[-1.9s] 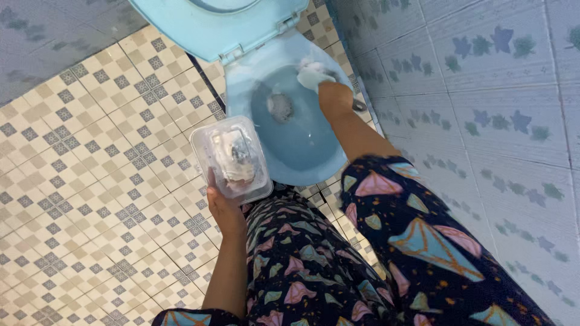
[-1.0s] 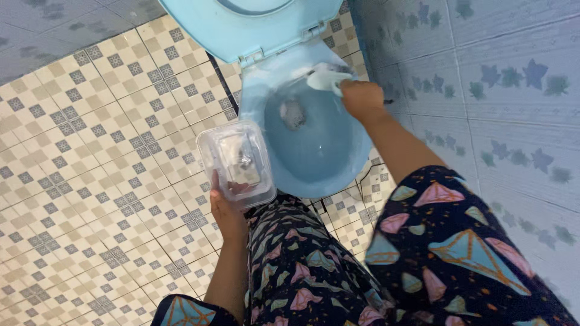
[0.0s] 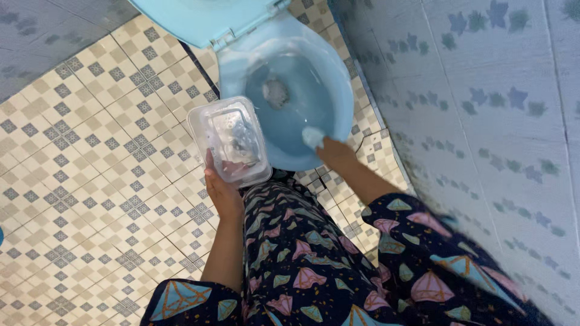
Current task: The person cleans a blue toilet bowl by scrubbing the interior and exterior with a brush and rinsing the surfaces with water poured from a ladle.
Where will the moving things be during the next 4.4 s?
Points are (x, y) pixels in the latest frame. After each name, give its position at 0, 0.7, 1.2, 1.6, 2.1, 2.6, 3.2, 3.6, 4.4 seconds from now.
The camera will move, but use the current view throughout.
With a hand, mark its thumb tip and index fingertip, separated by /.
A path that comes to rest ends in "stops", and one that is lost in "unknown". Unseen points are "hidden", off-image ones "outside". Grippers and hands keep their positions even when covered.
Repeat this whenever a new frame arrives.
light blue scrub brush: (315, 140) (307, 157) (326, 139) (325, 163) (303, 155) (285, 153) (312, 160) (322, 150) (291, 155)
clear plastic soap container: (230, 142) (222, 154) (218, 178) (222, 182) (233, 200) (247, 208) (255, 215) (281, 194) (286, 207)
left hand: (204, 169)/(208, 150) (194, 182)/(200, 162) (190, 205)/(195, 183) (197, 211)/(201, 188) (216, 234)/(215, 208) (232, 237)/(231, 216) (245, 246)/(240, 228) (280, 224)/(272, 209) (292, 237)/(281, 223)
right hand: (325, 148)/(332, 139) (306, 160)/(318, 172) (322, 143)/(331, 152) (323, 166)/(336, 172) (307, 157)/(320, 157) (286, 159)/(299, 159) (316, 159)/(331, 156) (325, 153)/(337, 146) (296, 157)/(307, 150)

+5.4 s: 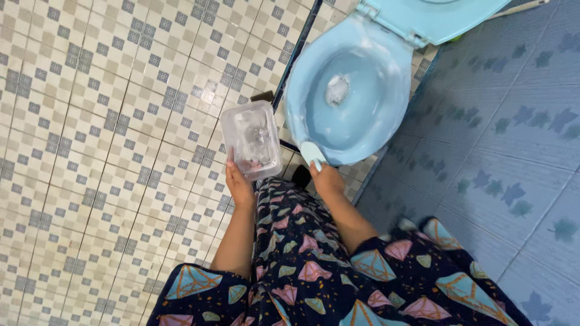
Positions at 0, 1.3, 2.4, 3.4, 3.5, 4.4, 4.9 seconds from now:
light blue scrub brush: (314, 158) (293, 98) (307, 152) (347, 155) (340, 153) (316, 128) (317, 124)
clear plastic soap container: (251, 140) (235, 77) (255, 111) (268, 142) (269, 142) (262, 140) (265, 127)
left hand: (229, 162)/(233, 148) (204, 87)/(213, 79) (231, 130)/(235, 117) (245, 164)/(248, 149) (247, 163)/(248, 147) (240, 160)/(243, 146) (242, 144)/(246, 132)
right hand: (310, 161)/(316, 167) (289, 105)/(298, 116) (307, 158)/(319, 165) (353, 165)/(356, 149) (348, 158)/(350, 145) (323, 124)/(324, 119) (321, 123)/(322, 120)

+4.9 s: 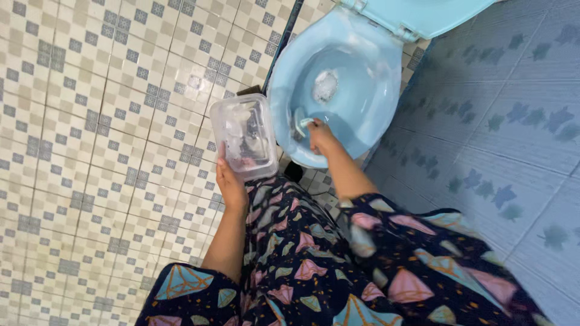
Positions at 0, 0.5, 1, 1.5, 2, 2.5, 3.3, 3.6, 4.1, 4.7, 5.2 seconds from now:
light blue scrub brush: (304, 124) (301, 127) (300, 122) (313, 92) (321, 76) (318, 76) (309, 122) (330, 141) (326, 131) (335, 106) (325, 155)
clear plastic soap container: (244, 137) (244, 120) (242, 104) (250, 92) (253, 89) (254, 86) (244, 115) (252, 122) (253, 131) (244, 127) (247, 134)
left hand: (219, 158)/(224, 142) (215, 139)/(222, 124) (211, 116)/(219, 102) (219, 100)/(226, 92) (223, 95)/(230, 86) (224, 91)/(230, 82) (214, 130)/(221, 116) (223, 139)/(228, 124) (224, 150)/(230, 134) (216, 147)/(222, 131) (219, 156)/(227, 138)
right hand: (308, 123)/(310, 119) (314, 129)/(311, 129) (312, 125)/(309, 125) (312, 98)/(310, 100) (320, 80)/(323, 81) (315, 79)/(322, 80) (311, 130)/(317, 120) (335, 140)/(337, 133) (330, 135)/(335, 130) (340, 117)/(344, 115) (333, 170)/(342, 170)

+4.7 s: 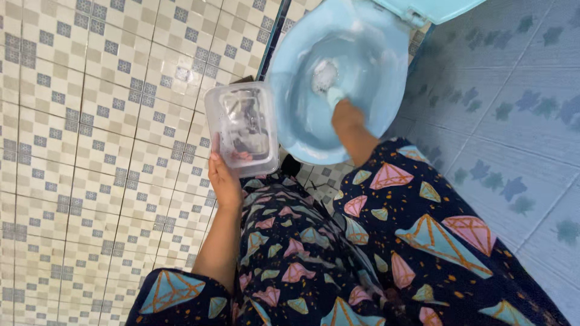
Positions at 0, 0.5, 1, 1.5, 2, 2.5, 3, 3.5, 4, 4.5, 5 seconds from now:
light blue scrub brush: (335, 98) (329, 153) (303, 150) (291, 61) (400, 47) (344, 20) (446, 16) outside outside hidden hidden
clear plastic soap container: (242, 129) (247, 137) (250, 159) (219, 118) (193, 66) (258, 30) outside outside outside outside outside
left hand: (213, 152)/(218, 133) (218, 164)/(224, 141) (219, 190)/(222, 164) (177, 141)/(187, 119) (138, 64)/(161, 55) (206, 26)/(221, 16) outside outside outside outside outside
right hand: (340, 110)/(345, 107) (337, 168)/(346, 167) (305, 170)/(315, 168) (294, 80)/(308, 81) (390, 55)/(392, 68) (338, 42)/(346, 54) (436, 46)/(434, 53) outside outside outside unknown

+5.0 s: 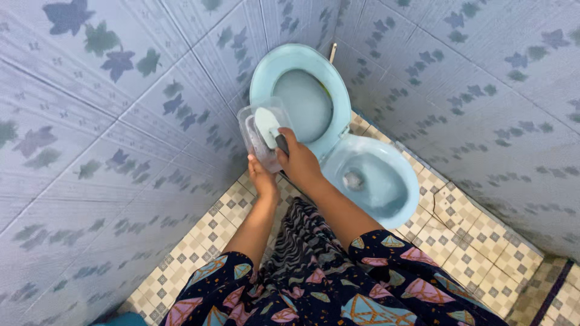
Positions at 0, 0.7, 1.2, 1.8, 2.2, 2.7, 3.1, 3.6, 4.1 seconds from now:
light blue scrub brush: (269, 129) (278, 70) (269, 80) (265, 85) (296, 54) (281, 65) (260, 105) (278, 72) (301, 55)
clear plastic soap container: (266, 134) (249, 110) (236, 118) (235, 125) (233, 124) (234, 121) (231, 123) (235, 127) (230, 124)
left hand: (249, 157)/(253, 148) (232, 127)/(239, 122) (215, 131)/(222, 127) (213, 135)/(220, 131) (210, 134)/(219, 131) (213, 133)/(219, 129) (211, 136)/(217, 131) (215, 141)/(220, 137) (210, 139)/(215, 134)
right hand: (278, 151)/(282, 129) (277, 81)/(279, 91) (273, 92)/(269, 104) (267, 98)/(269, 106) (296, 60)/(292, 76) (284, 74)/(288, 86) (263, 114)/(273, 118) (281, 84)/(284, 93) (301, 65)/(308, 75)

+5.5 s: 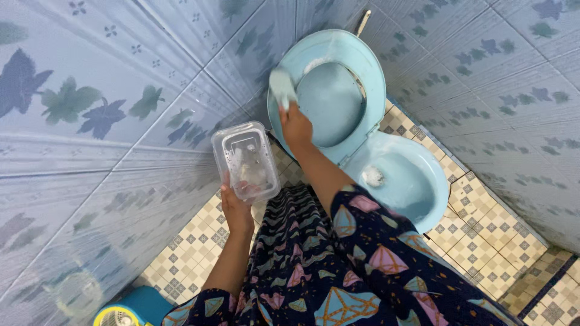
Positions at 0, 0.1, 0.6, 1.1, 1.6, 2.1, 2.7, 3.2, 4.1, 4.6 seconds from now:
light blue scrub brush: (283, 90) (285, 86) (279, 94) (280, 129) (302, 156) (299, 153) (303, 152) (303, 161) (348, 151) (348, 151)
clear plastic soap container: (246, 163) (245, 163) (243, 158) (243, 161) (244, 160) (249, 157) (257, 155) (270, 155) (273, 156) (281, 154)
left hand: (222, 186)/(228, 172) (222, 185)/(228, 171) (220, 180)/(226, 166) (216, 180)/(225, 167) (218, 178)/(226, 165) (223, 174)/(232, 161) (231, 169)/(238, 159) (244, 165)/(253, 156) (247, 165)/(256, 158) (255, 163)/(263, 155)
right hand: (281, 108)/(290, 105) (281, 104)/(287, 105) (278, 110)/(284, 112) (281, 142)/(288, 140) (298, 168)/(308, 163) (298, 165)/(307, 159) (303, 165)/(310, 162) (304, 170)/(293, 184) (347, 153)/(333, 159) (346, 150)/(337, 161)

